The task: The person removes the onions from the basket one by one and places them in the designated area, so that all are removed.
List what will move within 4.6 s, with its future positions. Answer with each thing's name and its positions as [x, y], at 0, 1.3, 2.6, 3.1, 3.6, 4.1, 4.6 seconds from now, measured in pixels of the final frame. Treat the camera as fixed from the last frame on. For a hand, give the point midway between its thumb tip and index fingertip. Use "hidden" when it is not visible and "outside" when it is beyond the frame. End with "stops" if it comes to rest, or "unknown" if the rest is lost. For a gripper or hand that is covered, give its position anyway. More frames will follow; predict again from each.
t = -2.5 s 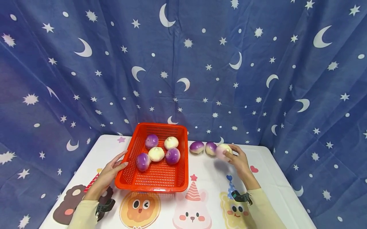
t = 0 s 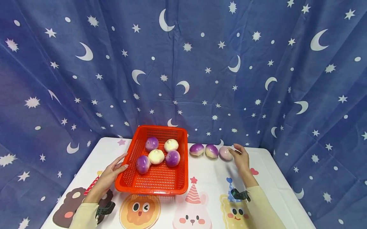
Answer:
right hand: [231, 146] [200, 148] [165, 154] [152, 159] [144, 158] [143, 159] [141, 159]

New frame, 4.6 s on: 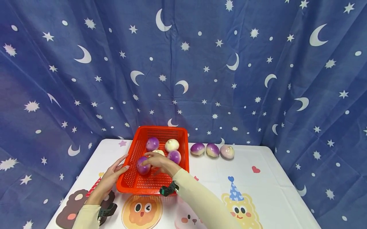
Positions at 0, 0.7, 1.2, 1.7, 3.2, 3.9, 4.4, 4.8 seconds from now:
purple onion: [143, 165] [143, 175] [142, 182] [142, 178] [160, 155] [179, 150] [195, 150] [206, 150]
right hand: [141, 160] [139, 168] [139, 177] [139, 172] [162, 150] [182, 144] [198, 146] [209, 146]

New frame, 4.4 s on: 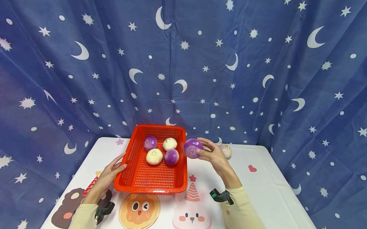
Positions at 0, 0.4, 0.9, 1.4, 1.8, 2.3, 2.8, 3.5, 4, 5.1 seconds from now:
purple onion: [193, 149] [204, 149] [217, 154] [230, 158] [236, 159] [241, 159] [241, 155] [239, 155] stops
right hand: [197, 145] [207, 146] [220, 151] [234, 154] [240, 155] [246, 155] [245, 152] [243, 153] [244, 153] [249, 153]

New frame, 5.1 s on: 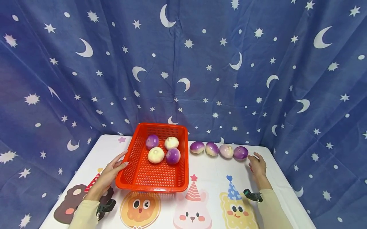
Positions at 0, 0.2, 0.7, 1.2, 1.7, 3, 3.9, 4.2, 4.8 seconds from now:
right hand: [251, 154] [252, 152] [249, 146] [238, 143] [222, 143] [178, 144] [160, 146] [157, 147] [153, 148]

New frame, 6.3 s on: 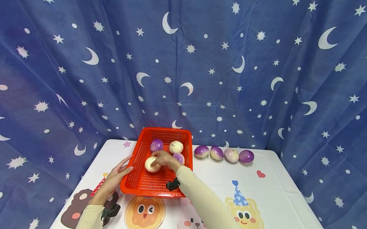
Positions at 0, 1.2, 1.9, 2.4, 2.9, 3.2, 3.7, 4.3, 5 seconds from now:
white onion: [153, 164] [148, 158] [154, 157] [163, 155] [176, 154] [184, 155] [196, 155] [204, 159] [202, 164]
right hand: [151, 161] [146, 155] [152, 154] [162, 152] [177, 151] [184, 151] [197, 152] [204, 157] [201, 161]

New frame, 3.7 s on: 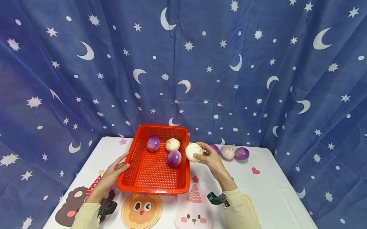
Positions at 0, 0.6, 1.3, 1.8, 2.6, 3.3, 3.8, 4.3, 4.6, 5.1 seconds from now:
white onion: [194, 152] [201, 157] [199, 161] [198, 162] stops
right hand: [194, 149] [201, 154] [198, 159] [198, 159] [200, 158] [203, 150] [195, 148] [191, 146] [185, 147] [168, 153]

